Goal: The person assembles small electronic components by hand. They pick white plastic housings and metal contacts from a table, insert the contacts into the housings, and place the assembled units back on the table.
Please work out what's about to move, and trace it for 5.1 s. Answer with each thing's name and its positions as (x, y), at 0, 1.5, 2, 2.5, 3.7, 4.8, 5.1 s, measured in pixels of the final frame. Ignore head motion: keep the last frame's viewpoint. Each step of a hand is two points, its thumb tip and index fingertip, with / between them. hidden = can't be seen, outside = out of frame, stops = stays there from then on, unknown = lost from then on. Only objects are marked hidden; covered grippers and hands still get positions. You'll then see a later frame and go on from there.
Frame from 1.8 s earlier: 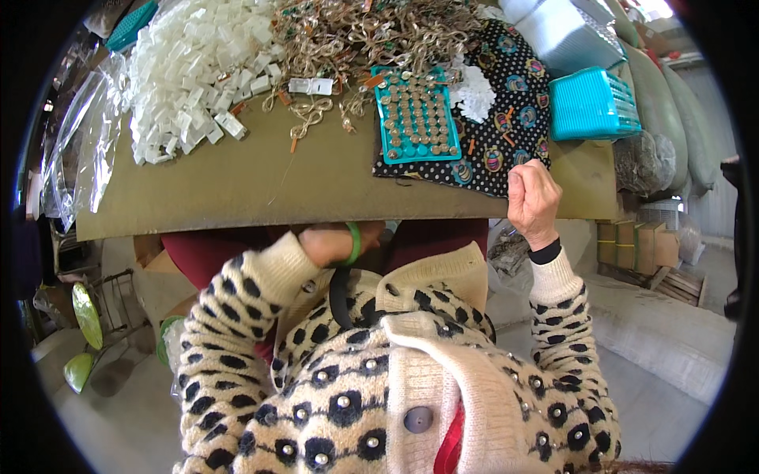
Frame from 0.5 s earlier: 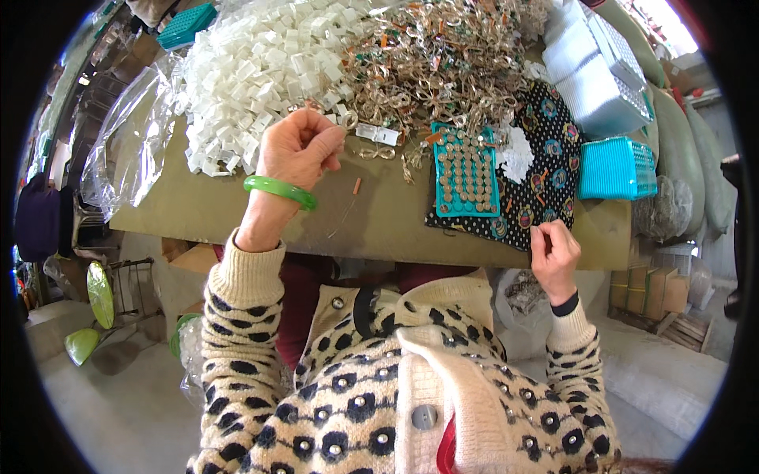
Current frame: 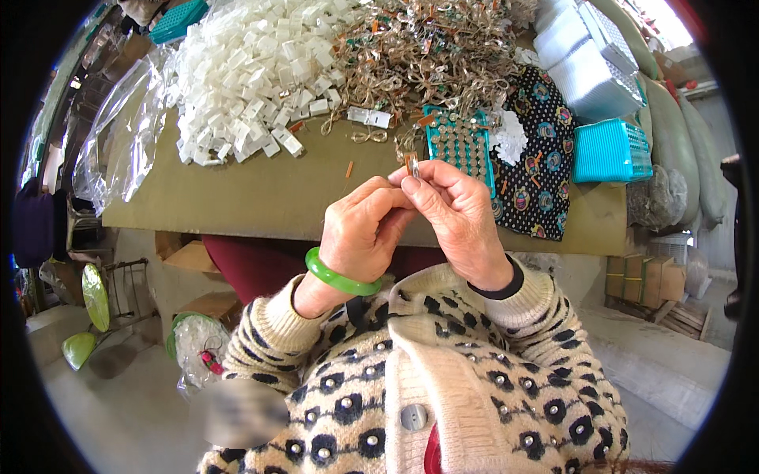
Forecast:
white hinged plastic housing: (288, 141) (288, 141) (288, 141) hidden (407, 167) (383, 157) (374, 160)
coiled wire with small circuit board: (412, 166) (399, 228) (390, 237) (386, 227) (424, 196) (438, 210) (414, 211)
left hand: (414, 211)/(411, 200) (388, 230)/(386, 227) (376, 227)/(375, 232) (298, 142)/(285, 133) (392, 202)/(395, 174) (388, 194)/(373, 177) (382, 185)/(368, 174)
right hand: (406, 178)/(396, 178) (418, 223)/(417, 223) (403, 236)/(403, 230) (397, 230)/(395, 224) (432, 197)/(435, 190) (408, 196)/(411, 186) (407, 197)/(414, 188)

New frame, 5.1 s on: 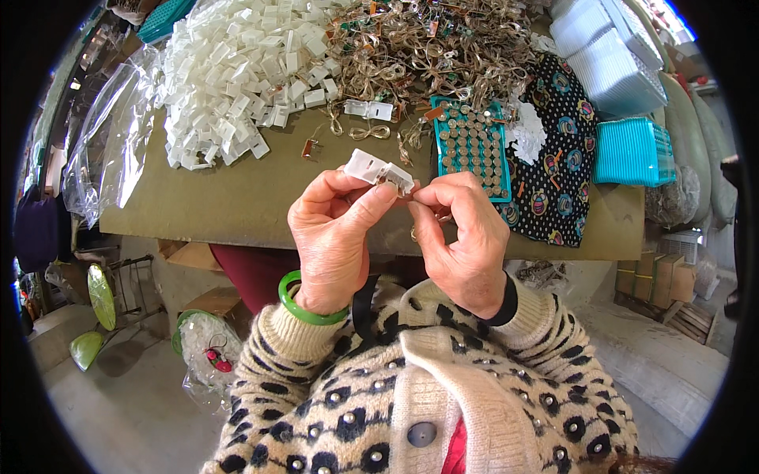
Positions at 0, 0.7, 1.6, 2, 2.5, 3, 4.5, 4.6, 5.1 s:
white hinged plastic housing: (379, 172) (362, 178) (382, 204) (359, 204) (340, 204) (350, 209) (445, 155) (445, 146) (434, 91)
coiled wire with small circuit board: (425, 220) (416, 228) (419, 227) (410, 237) (373, 230) (383, 227) hidden hidden (405, 140)
left hand: (388, 192)/(372, 180) (367, 192)/(354, 190) (374, 204)/(358, 193) (353, 206)/(362, 192) (352, 219)/(340, 191) (361, 220)/(346, 197) (437, 175)/(441, 156) (439, 163)/(442, 148) (428, 106)/(431, 95)
right hand: (417, 203)/(425, 195) (409, 213)/(420, 207) (406, 207)/(410, 205) (388, 222)/(398, 226) (381, 237)/(386, 242) (392, 228)/(397, 231) (522, 133)/(515, 117) (518, 121)/(511, 111) (480, 78)/(479, 76)

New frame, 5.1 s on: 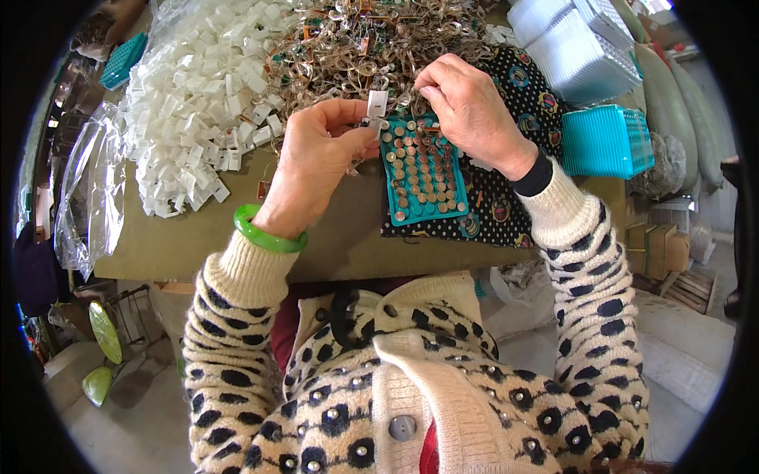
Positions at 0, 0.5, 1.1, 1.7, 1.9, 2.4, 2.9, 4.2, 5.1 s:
white hinged plastic housing: (375, 113) (371, 70) (352, 184) (304, 211) (309, 222) (335, 238) (366, 198) (387, 195) (385, 186)
coiled wire with small circuit board: (353, 166) (336, 137) (348, 245) hidden hidden hidden (371, 223) (386, 217) (385, 252)
left hand: (372, 128)/(376, 113) (365, 81)/(366, 68) (345, 209)/(349, 183) (312, 229)/(303, 215) (323, 223)/(311, 218) (343, 252)/(343, 236) (366, 222)/(371, 189) (388, 228)/(385, 199) (369, 205)/(383, 179)
right hand: (426, 87)/(425, 85) (439, 108)/(442, 96) (449, 100)/(454, 95) (444, 134)/(447, 131) (448, 121)/(444, 118) (470, 136)/(471, 138) (447, 136)/(446, 130) (404, 214)/(397, 205) (441, 180)/(445, 174)

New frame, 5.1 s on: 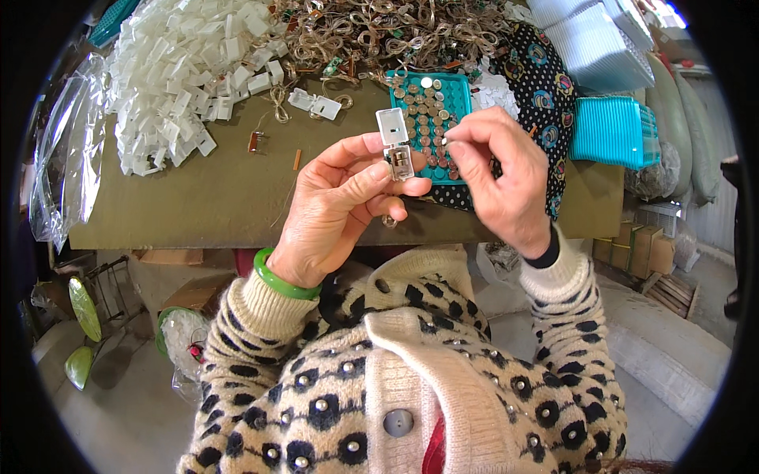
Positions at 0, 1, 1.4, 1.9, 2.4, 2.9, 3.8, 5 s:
white hinged plastic housing: (396, 143) (396, 173) (389, 176) (381, 195) (385, 221) (371, 201) (387, 203) (388, 202)
coiled wire with small circuit board: (390, 217) (388, 230) (380, 235) (388, 245) (381, 262) (387, 232) hidden (364, 252)
silver button cell battery: (445, 141) (404, 177) (386, 193) (385, 204) hidden hidden hidden hidden
tiny white plastic switch piece: hidden hidden hidden hidden hidden hidden (496, 153) (394, 204)
left hand: (377, 162)/(394, 137) (379, 205)/(380, 175) (366, 190)/(379, 172) (365, 205)/(371, 179) (357, 205)/(369, 208) (353, 201)/(358, 177) (373, 200)/(383, 178) (373, 197)/(391, 181)
right hand: (457, 144)/(462, 138) (399, 189)/(398, 144) (410, 160)/(400, 134) (390, 182)/(385, 177) (364, 229)/(368, 199) (504, 136)/(493, 118) (502, 156)/(502, 152) (415, 200)/(405, 202)

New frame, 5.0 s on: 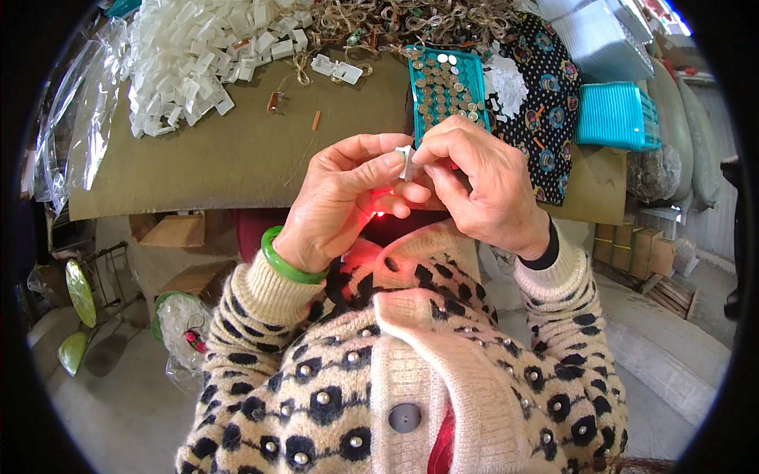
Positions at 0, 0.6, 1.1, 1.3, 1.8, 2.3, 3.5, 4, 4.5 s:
white hinged plastic housing: (406, 162) (402, 165) (399, 167) (396, 165) (367, 144) (356, 150) (261, 134) (288, 167) (307, 196)
coiled wire with small circuit board: (301, 72) (301, 72) (301, 72) (301, 72) (301, 72) (301, 72) (316, 103) (347, 135) (343, 148)
tiny white plastic switch piece: (413, 161) (413, 164) (406, 162) (403, 162) (375, 137) hidden hidden hidden hidden
left hand: (391, 156)/(408, 144) (384, 154)/(402, 144) (385, 154)/(401, 149) (385, 155)/(397, 148) (348, 133)/(370, 124) (345, 131)/(356, 126) (299, 118)/(294, 89) (327, 146)/(324, 128) (309, 154)/(321, 146)
right hand: (432, 161)/(425, 157) (433, 160)/(427, 154) (423, 162)/(413, 157) (417, 161)/(417, 156) (388, 135)/(388, 132) (334, 71)/(335, 66) (328, 93)/(322, 91) (354, 125)/(356, 129) (352, 155)/(349, 144)

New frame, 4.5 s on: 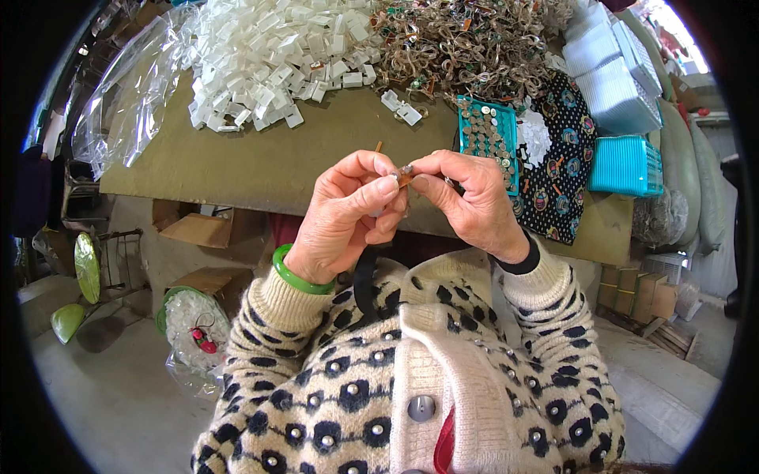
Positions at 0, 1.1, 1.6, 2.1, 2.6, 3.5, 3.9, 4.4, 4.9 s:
white hinged plastic housing: (375, 211) (375, 218) (379, 202) (382, 186) (385, 172) (393, 182) (392, 179) (399, 200) (383, 184)
coiled wire with small circuit board: (406, 177) (402, 187) (438, 176) (459, 139) (452, 157) (434, 177) (437, 186) (439, 180) (430, 193)
white hinged plastic housing: (401, 108) (401, 108) (403, 115) (412, 125) (405, 155) (424, 159) (412, 156) (416, 158) (409, 162)
left hand: (383, 176)/(392, 172) (381, 170)/(393, 181) (385, 110)/(396, 101) (398, 137)/(393, 125) (417, 170)/(420, 153) (420, 190)/(418, 158) (421, 182)/(418, 159) (414, 169)/(420, 159) (411, 173)/(406, 141)
right hand: (413, 183)/(411, 174) (422, 190)/(418, 177) (447, 182)/(442, 173) (472, 145)/(465, 135) (463, 163)/(455, 149) (444, 179)/(444, 178) (444, 187)/(439, 179) (451, 182)/(452, 180) (434, 198)/(434, 182)

